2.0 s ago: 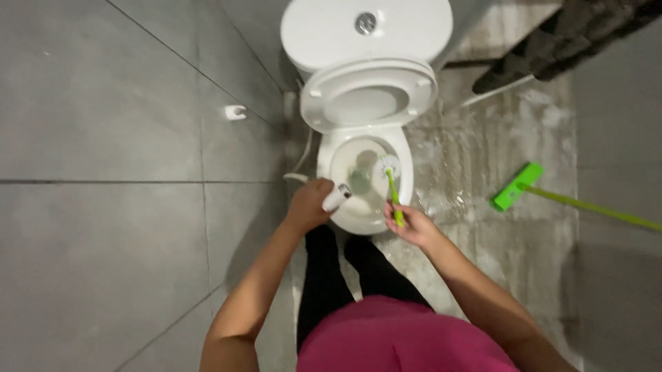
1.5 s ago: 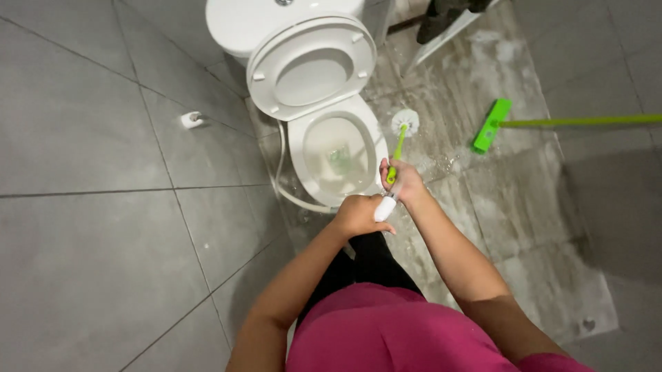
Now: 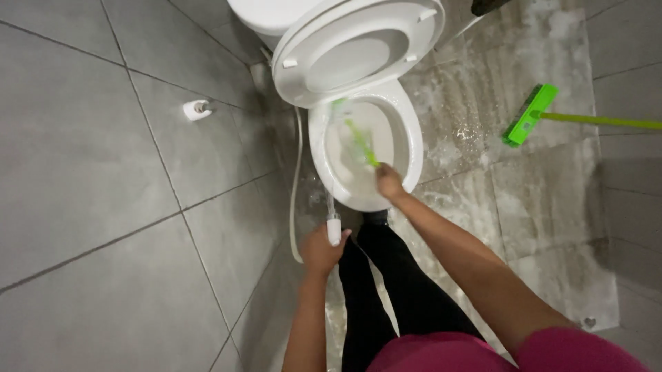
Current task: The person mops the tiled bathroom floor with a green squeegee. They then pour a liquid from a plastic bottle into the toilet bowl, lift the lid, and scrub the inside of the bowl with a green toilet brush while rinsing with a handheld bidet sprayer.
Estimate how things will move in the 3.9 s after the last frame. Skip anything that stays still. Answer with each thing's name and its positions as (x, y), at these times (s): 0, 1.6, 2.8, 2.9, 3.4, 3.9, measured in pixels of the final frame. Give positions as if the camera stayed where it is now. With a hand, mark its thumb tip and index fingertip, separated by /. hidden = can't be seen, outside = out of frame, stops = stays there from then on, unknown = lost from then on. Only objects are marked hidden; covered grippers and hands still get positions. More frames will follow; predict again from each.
green toilet brush: (358, 135) (367, 158) (368, 196) (371, 192) (398, 183) (359, 185)
white handheld bidet sprayer with hose: (334, 230) (347, 265) (331, 237) (330, 238) (339, 247) (340, 245)
left hand: (350, 232)/(331, 233) (355, 256)/(347, 264) (341, 235)/(332, 239) (340, 233)/(331, 235) (347, 242)/(338, 241) (348, 241)/(340, 243)
right hand: (380, 167)/(379, 166) (371, 168)/(371, 172) (394, 217)/(397, 217) (393, 209)/(396, 208) (430, 193)/(432, 192) (384, 188)/(388, 190)

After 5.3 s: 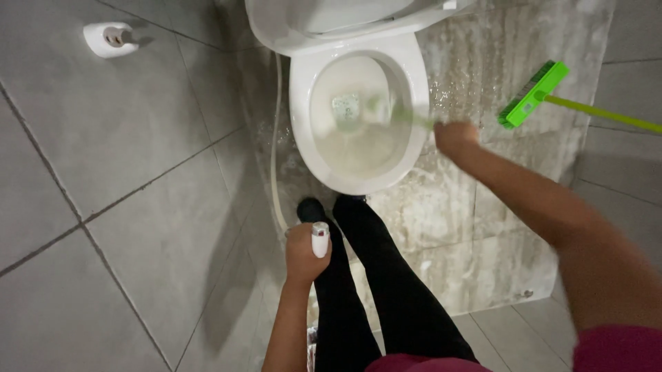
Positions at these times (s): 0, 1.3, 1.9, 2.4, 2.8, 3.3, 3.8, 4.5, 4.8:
green toilet brush: (403, 116) (326, 159) (351, 171) (357, 170) (359, 168) (378, 126) (353, 100) (323, 101) (355, 176)
white handheld bidet sprayer with hose: (320, 240) (314, 237) (317, 234) (315, 233) (318, 217) (302, 210) (272, 172) (281, 161) (285, 145)
left hand: (329, 238)/(320, 237) (325, 230)/(316, 225) (328, 229)/(320, 228) (326, 231)/(321, 228) (330, 214)/(319, 215) (319, 206)/(306, 206) (293, 178)/(277, 178) (291, 171)/(282, 162) (292, 157)/(281, 137)
right hand: (442, 138)/(440, 130) (350, 184)/(353, 187) (369, 203)/(371, 201) (378, 194)/(380, 197) (383, 186)/(383, 188) (391, 163)/(391, 164) (347, 118)/(339, 115) (328, 135)/(331, 145) (378, 198)/(379, 200)

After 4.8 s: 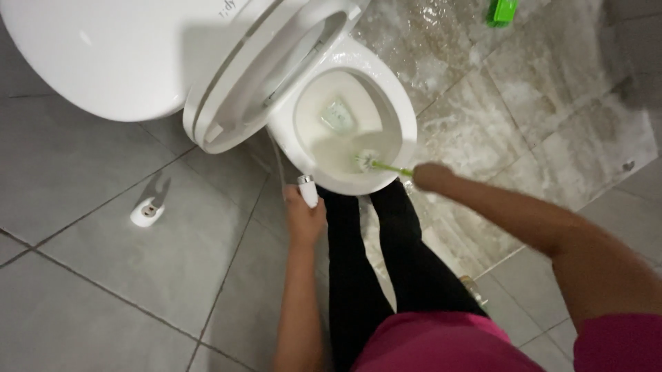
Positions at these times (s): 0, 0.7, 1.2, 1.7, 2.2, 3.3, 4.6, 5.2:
green toilet brush: (383, 166) (343, 157) (343, 116) (314, 140) (316, 152) (361, 171) (389, 110) (363, 160)
white handheld bidet sprayer with hose: (307, 191) (333, 206) (328, 227) (322, 224) (322, 231) (324, 228) (332, 234) (336, 231)
left hand: (318, 196)/(301, 186) (342, 213)/(326, 196) (336, 228)/(326, 210) (332, 229)/(318, 215) (330, 232)/(321, 220) (335, 231)/(322, 214) (340, 237)/(333, 227) (345, 238)/(338, 230)
right hand: (413, 175)/(416, 175) (372, 177)/(374, 175) (360, 128)/(357, 136) (344, 174)/(342, 174) (343, 187)/(339, 183) (391, 191)/(394, 188) (426, 136)/(427, 132) (401, 176)/(403, 172)

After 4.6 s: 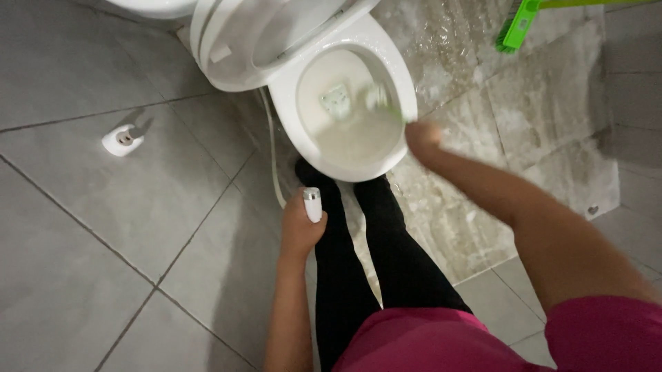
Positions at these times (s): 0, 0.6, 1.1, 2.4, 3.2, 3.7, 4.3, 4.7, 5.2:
green toilet brush: (387, 106) (352, 151) (369, 149) (328, 132) (323, 156) (353, 166) (361, 165) (358, 157) (320, 139)
right hand: (416, 139)/(417, 135) (385, 173)/(387, 170) (394, 169)/(397, 169) (349, 169)/(353, 170) (343, 184)/(349, 182) (374, 191)/(376, 187) (384, 186)/(387, 187) (386, 182)/(388, 182) (341, 172)/(344, 169)

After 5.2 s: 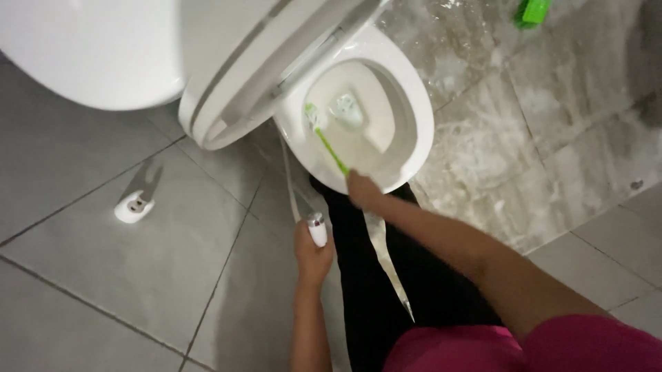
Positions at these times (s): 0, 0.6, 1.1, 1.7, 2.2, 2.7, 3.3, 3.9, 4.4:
green toilet brush: (326, 143) (344, 134) (353, 120) (333, 126) (338, 121) (384, 142) (373, 167) (392, 148) (348, 140)
white handheld bidet sprayer with hose: (318, 230) (317, 226) (317, 228) (326, 225) (324, 218) (326, 214) (340, 214) (339, 217) (331, 216)
left hand: (326, 230)/(318, 220) (324, 232)/(314, 218) (324, 231)/(318, 220) (332, 227)/(324, 214) (332, 225)/(321, 207) (334, 222)/(325, 209) (345, 222)/(334, 209) (344, 227)/(333, 212) (339, 225)/(325, 214)
right hand: (352, 175)/(355, 171) (359, 166)/(364, 165) (374, 144)/(376, 141) (352, 155)/(356, 154) (357, 153)/(361, 155) (421, 155)/(418, 151) (410, 178)/(413, 175) (417, 156)/(419, 155) (376, 152)/(379, 147)

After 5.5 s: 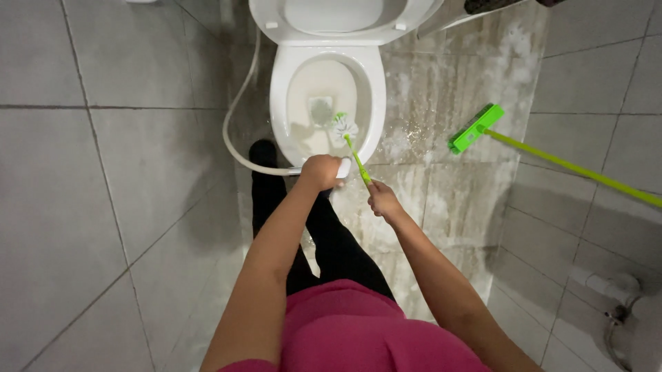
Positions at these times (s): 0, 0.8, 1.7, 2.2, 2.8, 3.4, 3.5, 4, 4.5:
green toilet brush: (353, 150) (362, 153) (377, 140) (375, 143) (372, 146) (372, 149) (373, 150) (353, 153) (299, 131)
white handheld bidet sprayer with hose: (341, 168) (339, 176) (335, 183) (321, 146) (288, 164) (319, 181) (327, 181) (313, 171) (266, 179)
left hand: (339, 183)/(335, 169) (335, 190)/(331, 182) (329, 195)/(327, 186) (316, 157)/(312, 151) (280, 173)/(275, 170) (312, 197)/(306, 186) (320, 197)/(315, 186) (316, 185)/(306, 178) (278, 179)/(272, 182)
right hand: (368, 182)/(363, 181) (374, 182)/(373, 181) (385, 179)/(384, 174) (383, 182)/(381, 178) (380, 185)/(378, 181) (380, 187)/(378, 183) (379, 187)/(378, 183) (363, 186)/(366, 178) (308, 163)/(309, 162)

